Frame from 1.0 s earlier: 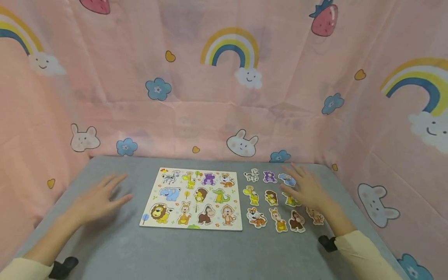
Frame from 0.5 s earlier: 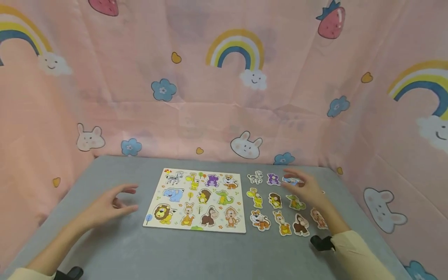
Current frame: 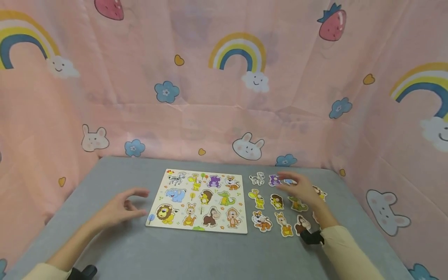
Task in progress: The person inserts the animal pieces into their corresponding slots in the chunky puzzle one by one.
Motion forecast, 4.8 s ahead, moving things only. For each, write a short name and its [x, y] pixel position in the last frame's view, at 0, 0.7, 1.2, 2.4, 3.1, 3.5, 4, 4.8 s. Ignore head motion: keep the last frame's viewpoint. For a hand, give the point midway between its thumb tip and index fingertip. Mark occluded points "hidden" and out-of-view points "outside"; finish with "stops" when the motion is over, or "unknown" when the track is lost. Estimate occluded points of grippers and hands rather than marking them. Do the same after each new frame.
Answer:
zebra puzzle piece: [258, 179] [258, 179] [258, 179] [256, 180] [255, 180] [256, 178] [243, 173] [223, 173]
left hand: [155, 201] [162, 206] [164, 210] stops
right hand: [282, 179] [279, 175] [274, 176] [263, 175] [263, 176] [262, 174] [250, 170] [230, 171]

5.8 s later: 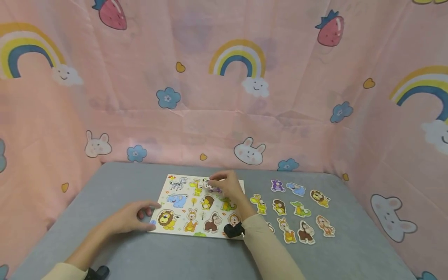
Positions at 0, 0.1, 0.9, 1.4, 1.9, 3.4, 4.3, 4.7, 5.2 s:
zebra puzzle piece: [207, 184] [206, 184] [194, 183] [185, 183] [178, 184] [175, 186] stops
right hand: [216, 180] [215, 180] [202, 179] [194, 179] [186, 178] [182, 182] stops

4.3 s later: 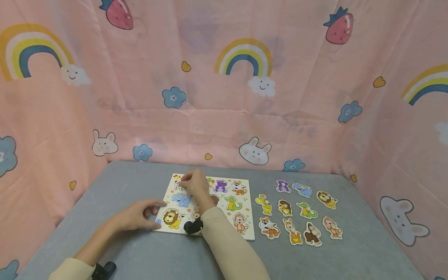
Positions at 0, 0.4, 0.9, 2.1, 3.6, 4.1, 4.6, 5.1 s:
right hand: [188, 181] [188, 181] [188, 182] [199, 175] [241, 172] [259, 177] [273, 182] [277, 189]

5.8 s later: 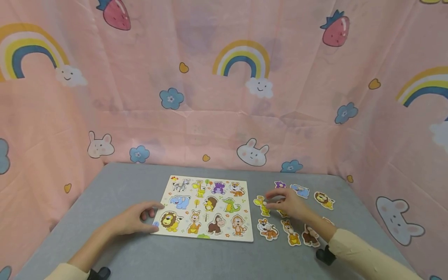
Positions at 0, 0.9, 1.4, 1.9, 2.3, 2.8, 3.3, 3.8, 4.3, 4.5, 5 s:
yellow giraffe puzzle piece: [262, 205] [263, 206] [263, 205] [262, 201] [257, 198] [250, 196] [241, 192] [230, 189] [223, 186] [222, 185] [219, 181]
right hand: [271, 201] [267, 202] [268, 203] [267, 199] [262, 195] [255, 192] [247, 189] [236, 185] [229, 182] [230, 181] [225, 178]

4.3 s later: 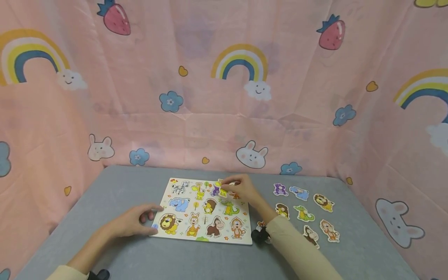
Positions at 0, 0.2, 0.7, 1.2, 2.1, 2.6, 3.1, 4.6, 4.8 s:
yellow giraffe puzzle piece: [222, 188] [221, 187] [218, 183] [211, 183] [199, 185] [197, 186] [198, 188] stops
right hand: [228, 185] [229, 183] [225, 181] [219, 180] [206, 181] [204, 182] [204, 184] [204, 188] [204, 188]

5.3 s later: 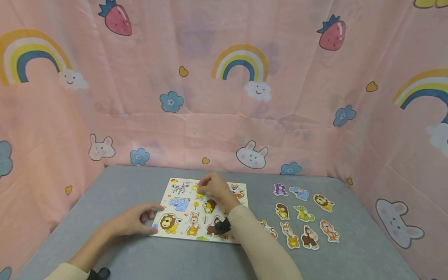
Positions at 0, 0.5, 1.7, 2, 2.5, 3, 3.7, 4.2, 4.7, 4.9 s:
right hand: [205, 187] [216, 178] [247, 177] [254, 176] [266, 176] [276, 176] [287, 180] [286, 183] [284, 186] [283, 186]

